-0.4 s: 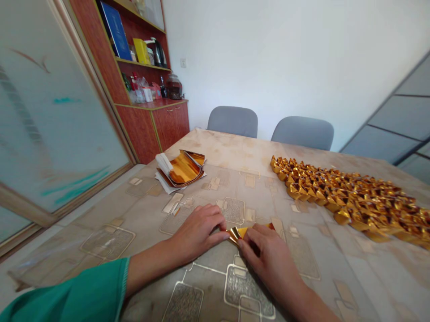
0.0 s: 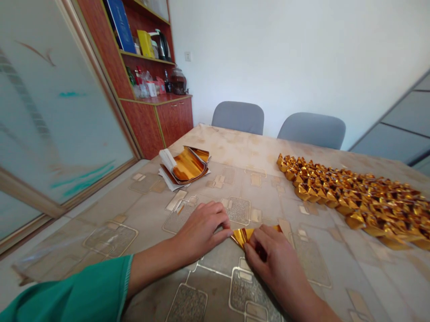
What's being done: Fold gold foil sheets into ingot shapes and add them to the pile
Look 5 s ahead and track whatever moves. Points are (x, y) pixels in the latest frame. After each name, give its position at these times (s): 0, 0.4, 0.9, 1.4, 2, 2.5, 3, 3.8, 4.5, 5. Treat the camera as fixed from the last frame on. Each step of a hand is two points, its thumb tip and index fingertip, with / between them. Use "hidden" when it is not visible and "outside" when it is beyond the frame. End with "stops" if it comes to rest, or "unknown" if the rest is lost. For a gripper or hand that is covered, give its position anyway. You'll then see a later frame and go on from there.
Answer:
folded gold foil sheet: (246, 235) (245, 236) (244, 236) (245, 236) (245, 232) (246, 238) (250, 230) (257, 232) (272, 221) (271, 231)
left hand: (232, 231)/(228, 233) (232, 231)/(227, 233) (232, 231)/(226, 232) (231, 232)/(224, 230) (242, 248)/(240, 250) (241, 257)/(245, 252) (244, 235)/(240, 242) (237, 225)/(243, 225) (247, 221)/(245, 227) (254, 234)/(246, 229)
right hand: (249, 242)/(253, 256) (247, 238)/(254, 257) (249, 241)/(252, 255) (250, 242)/(249, 246) (250, 240)/(245, 239) (254, 253)/(248, 244) (253, 245)/(253, 247) (278, 245)/(267, 242) (284, 234)/(278, 225) (287, 227)/(285, 224)

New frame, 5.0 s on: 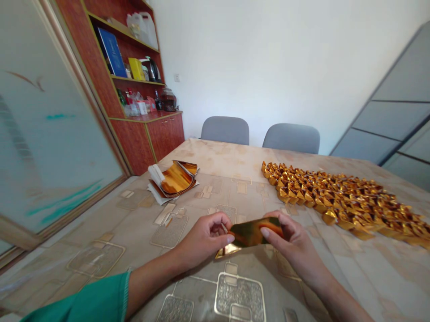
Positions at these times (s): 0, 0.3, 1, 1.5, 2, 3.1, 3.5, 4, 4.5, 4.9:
folded gold foil sheet: (250, 233) (245, 237) (244, 265) (249, 239) (239, 248) stops
left hand: (236, 237)/(229, 234) (231, 232)/(228, 227) (233, 243)/(234, 235) (231, 224)/(234, 229) (230, 234)/(236, 244) (237, 283)/(232, 282) (232, 275)/(223, 277) (229, 293)/(239, 285) (225, 298)/(240, 282) (222, 318)/(242, 281)
right hand: (262, 227)/(262, 225) (274, 222)/(259, 213) (251, 261)/(241, 257) (256, 264)/(253, 249) (249, 275)/(240, 275) (243, 268)/(244, 271) (245, 257)/(245, 265) (243, 257)/(245, 266) (242, 260)/(241, 257) (244, 259)/(243, 263)

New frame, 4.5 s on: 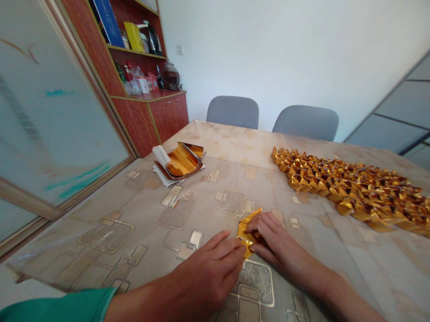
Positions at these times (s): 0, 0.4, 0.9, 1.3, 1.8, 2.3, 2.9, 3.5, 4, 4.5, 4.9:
folded gold foil sheet: (245, 234) (245, 235) (249, 230) (251, 239) (251, 238) (252, 234) (248, 239) (252, 238) (261, 237) (254, 234) (253, 235)
left hand: (233, 278)/(248, 265) (230, 296)/(251, 265) (252, 249)/(246, 250) (250, 247)/(247, 242) (249, 246)/(254, 225) (254, 253)/(250, 252) (233, 269)/(242, 262) (243, 241)/(252, 221) (255, 242)/(249, 244) (247, 249)/(254, 251) (244, 244)/(248, 250)
right hand: (250, 244)/(250, 242) (253, 244)/(252, 247) (252, 239)/(254, 246) (249, 225)/(245, 220) (255, 223)/(256, 226) (255, 234)/(255, 236) (254, 241)/(256, 239) (262, 224)/(263, 231) (274, 245)/(269, 252) (264, 240)/(259, 243) (257, 231)/(259, 235)

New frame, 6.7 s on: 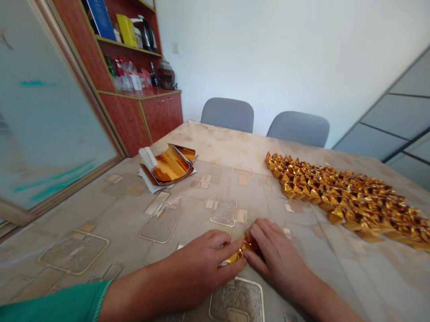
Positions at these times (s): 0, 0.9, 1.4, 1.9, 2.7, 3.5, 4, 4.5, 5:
folded gold foil sheet: (242, 250) (241, 243) (249, 235) (255, 230) (247, 231) (237, 227) (235, 229) (237, 233) (235, 222)
left hand: (228, 270)/(245, 266) (239, 249)/(237, 240) (247, 241)/(245, 245) (250, 230)/(245, 239) (250, 231)/(242, 231) (241, 217)/(241, 208) (239, 216)/(236, 206) (244, 225)/(236, 195) (243, 228)/(238, 212)
right hand: (245, 246)/(250, 248) (253, 240)/(249, 243) (251, 236)/(251, 240) (287, 211)/(268, 206) (256, 227)/(253, 228) (238, 236)/(245, 251) (246, 239)/(241, 211) (245, 246)/(233, 245) (244, 249)/(240, 249)

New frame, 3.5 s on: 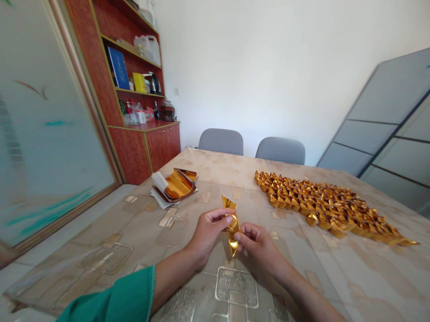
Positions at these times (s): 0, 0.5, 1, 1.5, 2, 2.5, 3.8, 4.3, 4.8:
folded gold foil sheet: (232, 227) (231, 228) (233, 232) (231, 222) (233, 218) (236, 220) (233, 220) (233, 216) (233, 216)
left hand: (235, 219)/(235, 213) (234, 217)/(232, 212) (237, 223)/(231, 205) (237, 224)/(233, 216) (239, 224)/(233, 216) (241, 227)/(236, 218) (236, 221)/(232, 218) (234, 217)/(230, 213) (231, 212)/(230, 212)
right hand: (233, 232)/(240, 246) (240, 235)/(234, 214) (239, 240)/(231, 240) (238, 239)/(236, 241) (242, 225)/(247, 232) (242, 227)/(246, 234) (241, 228)/(245, 230) (243, 228)/(243, 220) (248, 227)/(241, 219)

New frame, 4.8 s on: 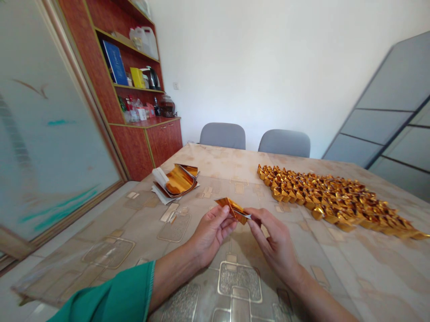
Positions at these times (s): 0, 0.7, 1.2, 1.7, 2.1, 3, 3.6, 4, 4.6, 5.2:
folded gold foil sheet: (234, 210) (236, 228) (235, 224) (236, 230) (234, 212) (235, 213) (235, 212) (234, 213) (235, 215) (238, 215)
left hand: (232, 207)/(231, 207) (235, 210)/(233, 214) (232, 207)/(231, 211) (236, 213)/(235, 216) (233, 208)/(231, 210) (242, 219)/(236, 211) (238, 217)/(232, 211) (237, 216)/(230, 210) (240, 218)/(234, 211) (241, 219)/(231, 220)
right hand: (250, 222)/(243, 213) (245, 239)/(233, 229) (246, 240)/(236, 234) (245, 243)/(235, 242) (244, 225)/(247, 232) (243, 220)/(247, 226) (243, 220)/(247, 221) (244, 219)/(248, 228) (244, 218)/(248, 231) (243, 221)/(249, 231)

